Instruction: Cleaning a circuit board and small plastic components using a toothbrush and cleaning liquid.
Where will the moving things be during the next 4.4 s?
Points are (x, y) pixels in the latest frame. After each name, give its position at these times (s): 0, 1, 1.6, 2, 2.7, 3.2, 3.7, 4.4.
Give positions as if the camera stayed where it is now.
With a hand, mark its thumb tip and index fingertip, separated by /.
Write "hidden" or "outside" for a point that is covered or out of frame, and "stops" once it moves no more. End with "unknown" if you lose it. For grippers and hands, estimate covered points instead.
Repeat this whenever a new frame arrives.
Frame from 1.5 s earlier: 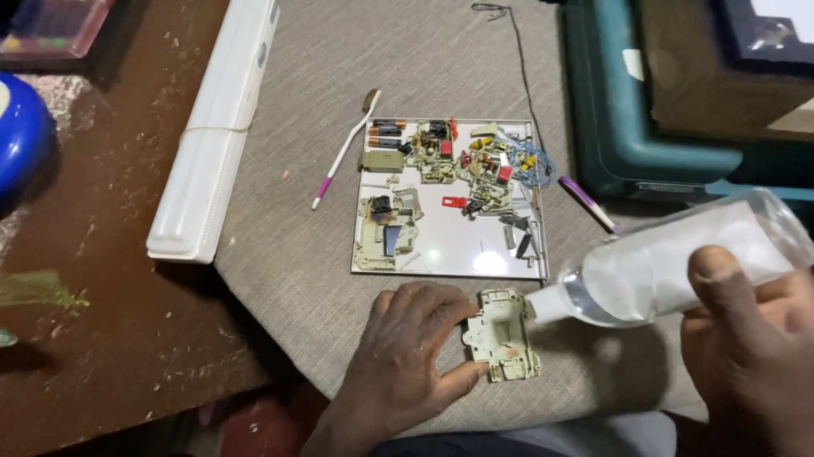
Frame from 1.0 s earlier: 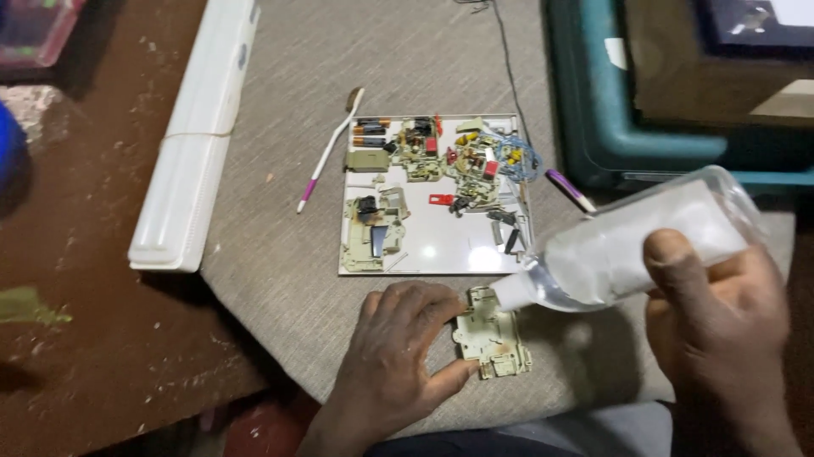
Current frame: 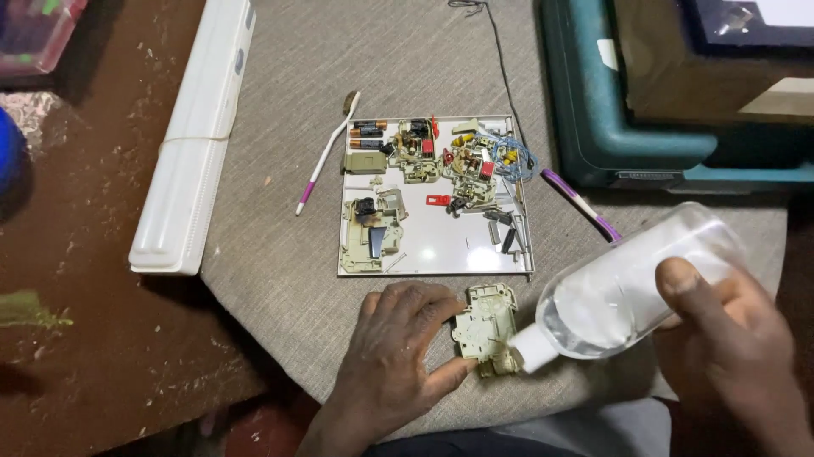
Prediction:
clear plastic bottle with white cap: (632, 289) (396, 277) (222, 139) (223, 134) (220, 139) stops
purple and white toothbrush with striped head: (595, 218) (595, 218) (595, 218) (677, 198) (702, 301) (643, 363) (610, 328) (557, 310)
left hand: (472, 363)/(461, 307) (428, 311)/(421, 278) (251, 161)/(217, 158) (260, 176)/(220, 171) (485, 380)/(462, 298) (476, 368)/(462, 305) (486, 370)/(470, 311) (483, 371)/(468, 311)
right hand: (671, 265)/(686, 319) (472, 296)/(461, 275) (791, 228)/(776, 206) (627, 242)/(635, 214) (650, 309)/(656, 297) (652, 400)/(638, 363) (634, 361)/(602, 324) (584, 342)/(555, 314)

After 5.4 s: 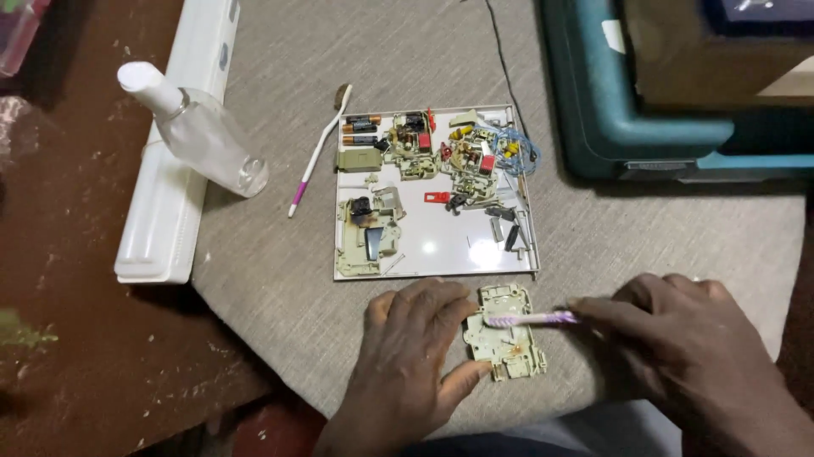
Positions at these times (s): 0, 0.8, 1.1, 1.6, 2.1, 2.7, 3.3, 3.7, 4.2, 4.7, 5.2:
beige plastic breaker casing half: (504, 334) (507, 335) (510, 334) (512, 337) (509, 338) (512, 336) (510, 335) (511, 336) (504, 334) (510, 335) (516, 316)
purple and white toothbrush with striped head: (572, 316) (603, 330) (607, 305) (578, 315) (580, 303) (601, 303) (589, 321) (578, 322) (604, 341) (607, 329) (600, 347)
left hand: (488, 369)/(473, 304) (491, 371)/(477, 309) (490, 370)/(479, 307) (490, 374)/(481, 311) (486, 371)/(478, 308) (489, 369)/(483, 309) (485, 369)/(480, 311) (488, 365)/(483, 308) (481, 369)/(477, 310) (487, 367)/(480, 308) (511, 348)/(490, 308)
right hand: (604, 341)/(568, 304) (647, 351)/(603, 314) (660, 347)/(607, 291) (598, 331)/(571, 304) (602, 323)/(575, 293) (619, 316)/(593, 290) (620, 333)/(582, 306) (595, 337)/(566, 311) (636, 360)/(599, 327) (646, 349)/(604, 310) (627, 390)/(603, 336)

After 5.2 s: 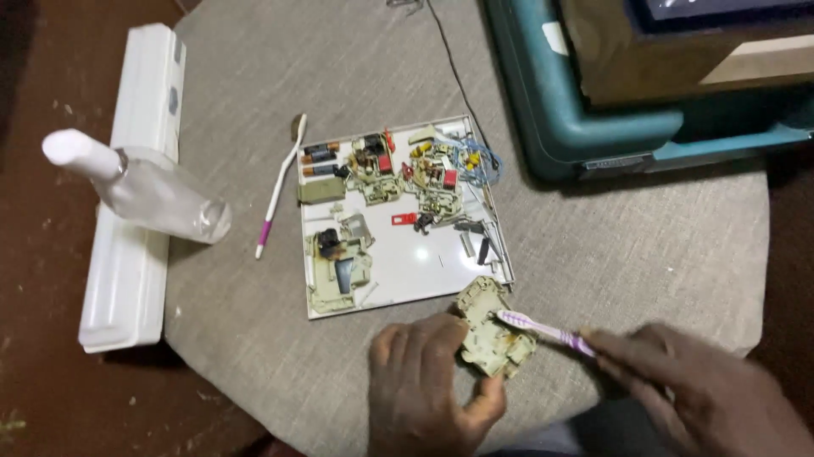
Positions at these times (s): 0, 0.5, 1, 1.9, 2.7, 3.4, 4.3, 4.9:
beige plastic breaker casing half: (492, 330) (488, 304) (490, 299) (501, 300) (512, 299) stops
purple and white toothbrush with striped head: (582, 344) (587, 357) (576, 352) (588, 358) (565, 322) (570, 322) (574, 346) (562, 327)
left hand: (489, 366)/(462, 329) (495, 339)/(456, 312) (505, 326)/(461, 310) (523, 339)/(476, 265) (541, 331)/(490, 274) (542, 335)/(498, 274) (546, 333)/(499, 279) (544, 328)/(499, 270)
right hand: (615, 384)/(584, 334) (607, 398)/(592, 339) (597, 385)/(574, 337) (605, 399)/(596, 344) (578, 362)/(571, 310) (594, 363)/(579, 317) (608, 393)/(596, 337) (582, 383)/(577, 316)

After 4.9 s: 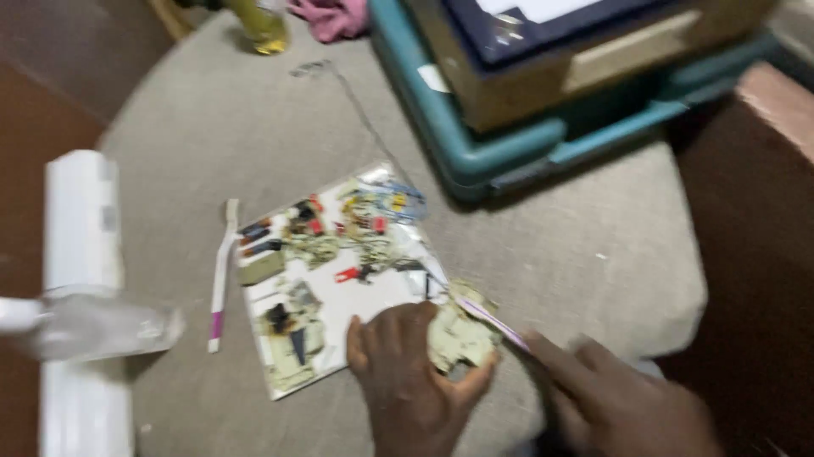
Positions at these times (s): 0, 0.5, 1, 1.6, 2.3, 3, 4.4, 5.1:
purple and white toothbrush with striped head: (520, 341) (552, 332) (527, 328) (523, 312) (547, 286) (543, 294) (554, 353) (528, 331)
right hand: (552, 392)/(529, 329) (599, 365)/(552, 320) (542, 339)/(514, 321) (549, 323)/(515, 302) (568, 300)/(543, 274) (566, 312)/(536, 286) (580, 393)/(556, 342) (558, 359)/(531, 315)

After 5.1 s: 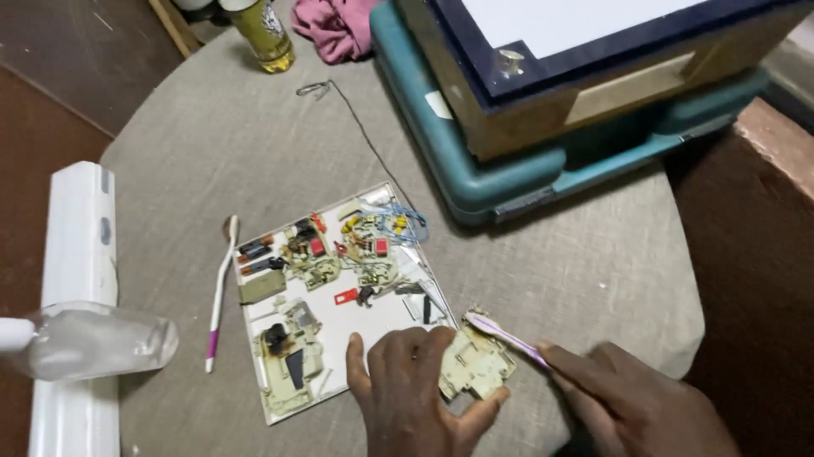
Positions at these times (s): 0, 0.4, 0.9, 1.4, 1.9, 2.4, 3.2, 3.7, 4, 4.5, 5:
beige plastic breaker casing half: (476, 357) (481, 361) (483, 358) (485, 360) (496, 365) (498, 347) (483, 383) (465, 365) (481, 350) (510, 331) (508, 330)
purple and white toothbrush with striped head: (538, 358) (543, 358) (522, 365) (531, 353) (582, 345) (558, 335) (575, 353) (563, 346) (580, 338) (588, 353) (597, 349)
left hand: (506, 393)/(452, 335) (512, 398)/(458, 338) (515, 406)/(435, 316) (511, 412)/(433, 313) (546, 403)/(440, 337) (491, 378)/(445, 349) (448, 383)/(448, 348) (532, 401)/(410, 346) (503, 388)/(439, 326) (560, 356)/(476, 283) (530, 344)/(479, 293)
right hand: (569, 389)/(541, 342) (576, 390)/(546, 352) (555, 387)/(515, 355) (556, 373)/(526, 344) (609, 367)/(583, 331) (590, 370)/(569, 326) (610, 382)/(580, 349) (585, 369)/(564, 333) (601, 363)/(585, 328) (624, 400)/(602, 357) (632, 387)/(605, 341)

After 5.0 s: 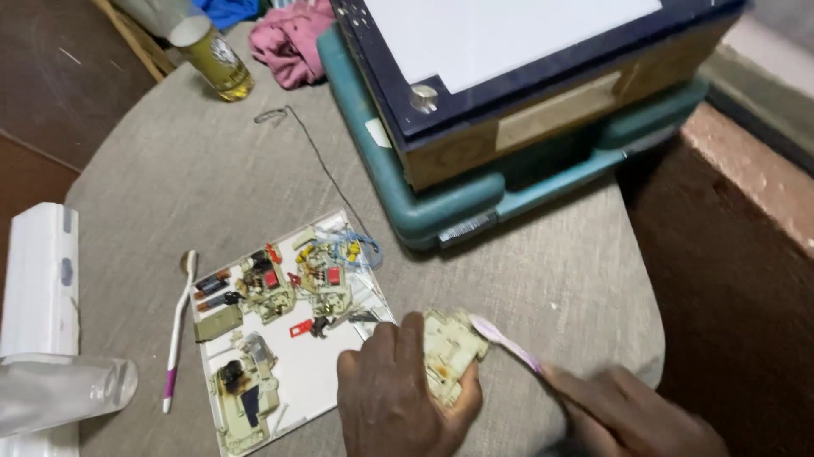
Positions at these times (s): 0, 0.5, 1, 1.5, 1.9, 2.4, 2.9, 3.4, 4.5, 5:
beige plastic breaker casing half: (450, 354) (448, 356) (458, 359) (453, 351) (460, 353) (464, 355) (465, 356) (466, 361) (471, 366) (471, 366)
purple and white toothbrush with striped head: (538, 368) (531, 365) (520, 350) (515, 367) (529, 398) (526, 368) (531, 358) (545, 328) (548, 376) (542, 356)
left hand: (474, 367)/(420, 319) (469, 371)/(418, 313) (477, 375)/(429, 319) (502, 390)/(424, 317) (500, 394)/(432, 314) (500, 402)/(440, 315) (499, 405)/(442, 322) (504, 410)/(443, 328) (512, 420)/(448, 334) (474, 423)/(428, 327)
right hand: (574, 405)/(543, 361) (565, 407)/(535, 361) (558, 394)/(521, 352) (556, 413)/(521, 370) (572, 429)/(534, 403) (557, 386)/(526, 361) (572, 377)/(532, 349) (579, 351)/(546, 321) (596, 397)/(553, 369) (579, 381)/(548, 346)

